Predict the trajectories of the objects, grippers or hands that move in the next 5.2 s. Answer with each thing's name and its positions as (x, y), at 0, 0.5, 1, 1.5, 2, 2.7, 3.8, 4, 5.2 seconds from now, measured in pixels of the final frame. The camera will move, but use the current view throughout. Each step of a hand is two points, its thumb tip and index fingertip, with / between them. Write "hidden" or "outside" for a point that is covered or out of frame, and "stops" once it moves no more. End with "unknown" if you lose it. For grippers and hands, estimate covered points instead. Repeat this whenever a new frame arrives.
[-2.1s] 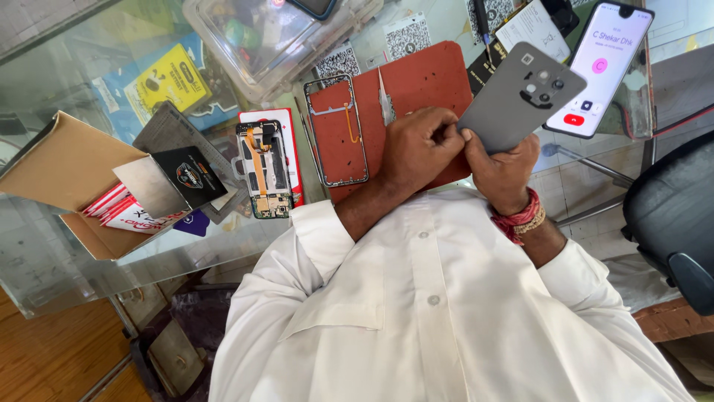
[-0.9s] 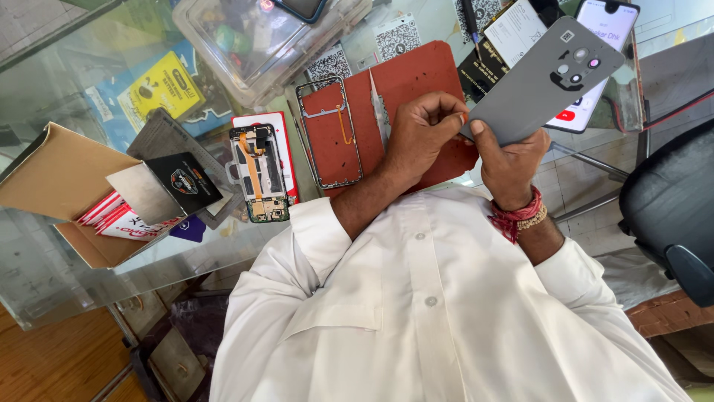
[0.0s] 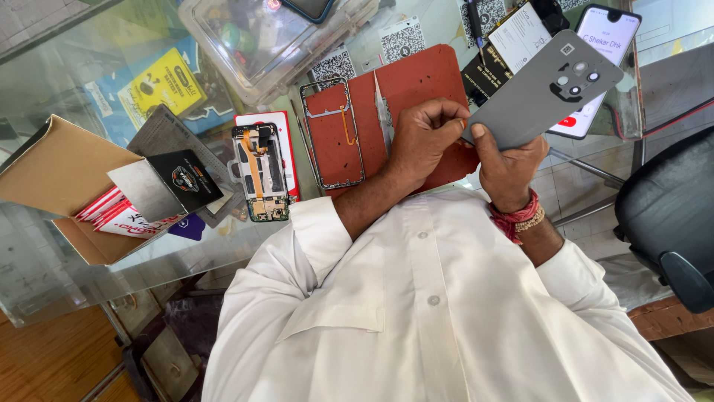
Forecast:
gray phone back cover: (541, 90) (541, 94) (529, 92) (530, 88) (535, 88) (537, 87) (540, 85) (542, 84) (522, 96)

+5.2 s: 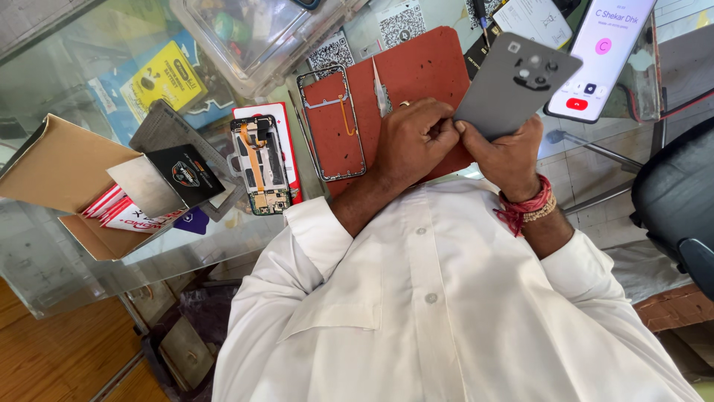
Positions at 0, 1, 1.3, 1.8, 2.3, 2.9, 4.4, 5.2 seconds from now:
gray phone back cover: (517, 87) (517, 78) (512, 86) (547, 69) (538, 77) (532, 81) stops
left hand: (450, 121)/(450, 114) (451, 122)/(447, 117) (448, 123)/(445, 116) (439, 111)/(435, 121) (453, 113)/(460, 114) (451, 119)/(460, 117) stops
right hand: (461, 122)/(466, 120) (466, 122)/(467, 121) (465, 126)/(467, 125) (481, 117)/(485, 118) (470, 114)/(465, 121) stops

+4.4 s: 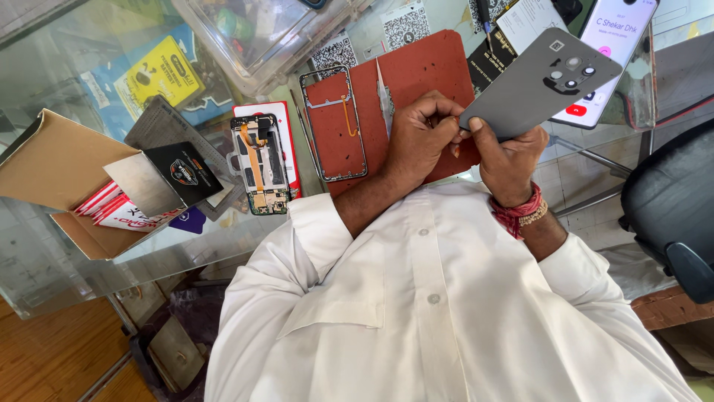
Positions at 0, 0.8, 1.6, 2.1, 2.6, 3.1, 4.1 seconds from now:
gray phone back cover: (539, 86) (538, 86) (529, 84) (545, 80) (519, 87) (524, 83) (513, 76)
left hand: (455, 119)/(462, 117) (455, 121)/(462, 116) (456, 123)/(457, 116) (456, 123)/(461, 108) (451, 121)/(450, 113) (429, 112)/(436, 122) (438, 115)/(444, 112)
right hand: (475, 115)/(469, 122) (473, 115)/(469, 120) (469, 123)/(471, 123) (476, 117)/(474, 120) (467, 122)/(468, 119) (464, 117)/(463, 119) (449, 111)/(447, 117)

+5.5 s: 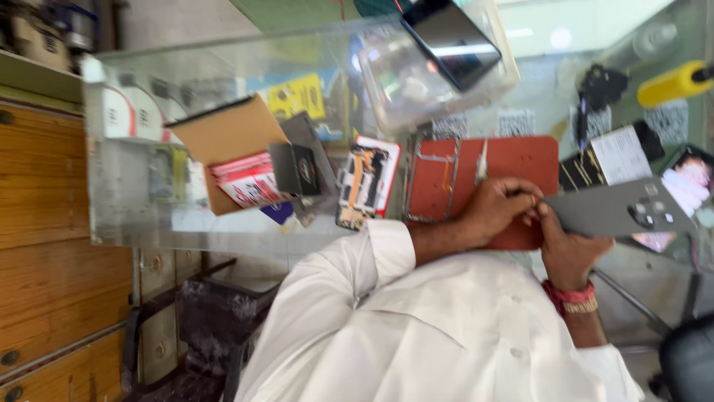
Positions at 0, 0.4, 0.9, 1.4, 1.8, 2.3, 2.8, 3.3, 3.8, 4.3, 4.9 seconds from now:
gray phone back cover: (614, 209) (608, 223) (601, 227) (637, 205) (629, 200) (612, 211) (632, 207) (633, 201) (631, 205) stops
right hand: (545, 201)/(545, 204) (547, 207)/(546, 211) (548, 207)/(549, 204) (561, 199)/(558, 199) (557, 202)/(557, 202) (553, 203)/(551, 202) (559, 201)/(557, 201) stops

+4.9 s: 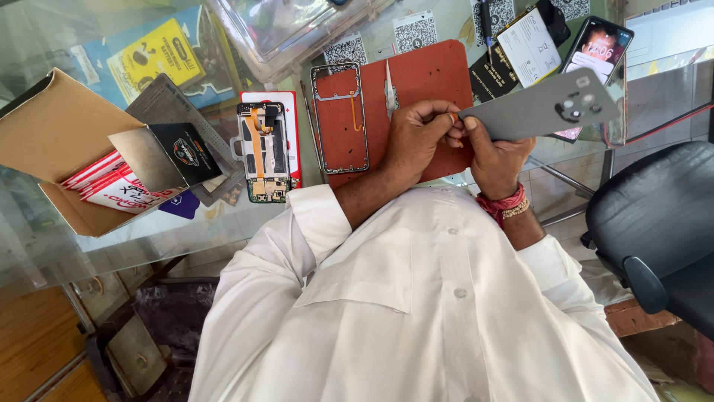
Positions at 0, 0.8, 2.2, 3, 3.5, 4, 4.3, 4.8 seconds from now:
gray phone back cover: (539, 107) (547, 95) (489, 75) (440, 83) (442, 83) (430, 78) (438, 85) (428, 87)
left hand: (451, 116)/(460, 114) (453, 113)/(457, 116) (441, 104)/(442, 95) (451, 126)/(452, 123) (451, 126)/(452, 123) (445, 120)/(445, 118) stops
right hand: (472, 115)/(465, 115) (474, 115)/(470, 117) (508, 113)/(486, 111) (471, 126)/(470, 122) (470, 127)/(467, 124) (475, 119)/(464, 117) (464, 121)/(463, 119) (495, 115)/(484, 138)

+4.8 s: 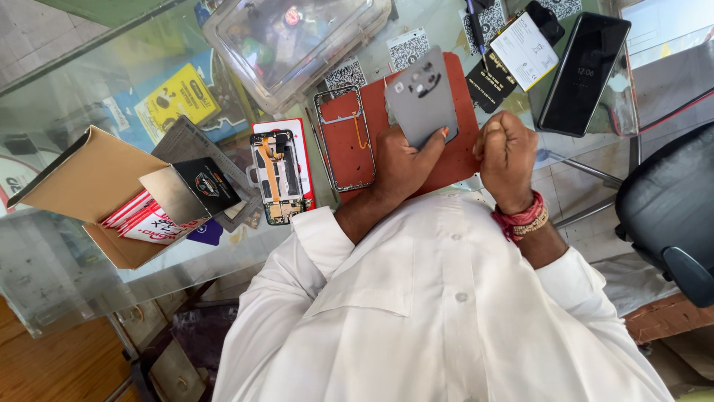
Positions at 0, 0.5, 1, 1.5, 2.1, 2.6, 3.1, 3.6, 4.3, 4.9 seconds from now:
gray phone back cover: (422, 99) (430, 102) (425, 103) (414, 95) (421, 107) (421, 102) (408, 98) (410, 91) (423, 102) (404, 110)
right hand: (490, 120)/(482, 143) (464, 130)/(464, 128) (461, 130)/(462, 131) (475, 117)/(462, 123) (465, 126)/(459, 125) (467, 125)/(459, 125) (486, 119)/(473, 132) (456, 123)/(453, 121) (466, 127)/(461, 127) (473, 122)/(458, 122)

